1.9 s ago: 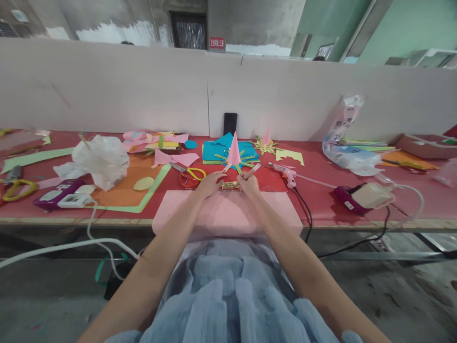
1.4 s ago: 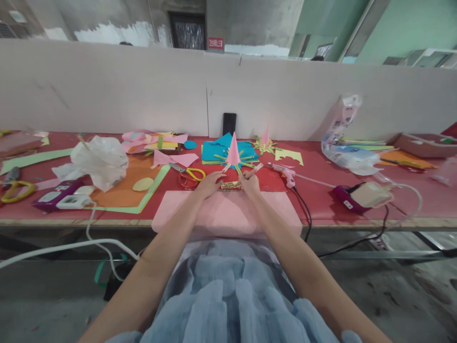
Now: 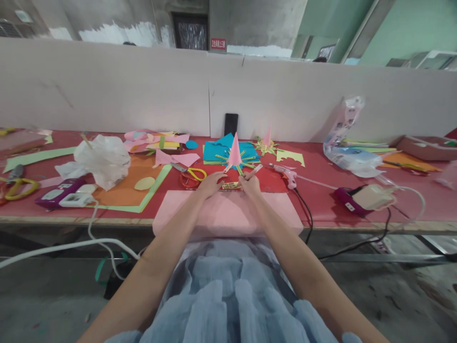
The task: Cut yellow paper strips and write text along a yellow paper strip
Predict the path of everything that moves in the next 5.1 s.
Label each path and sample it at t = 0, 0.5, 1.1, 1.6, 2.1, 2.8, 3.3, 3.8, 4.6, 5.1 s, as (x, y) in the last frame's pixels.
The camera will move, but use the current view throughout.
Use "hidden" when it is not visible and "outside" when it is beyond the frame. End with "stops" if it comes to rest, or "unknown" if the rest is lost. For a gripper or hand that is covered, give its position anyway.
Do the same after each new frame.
pink marker pen: (253, 171) (253, 172) (253, 171) (255, 172) (252, 172) (248, 179) (248, 180) (255, 172) stops

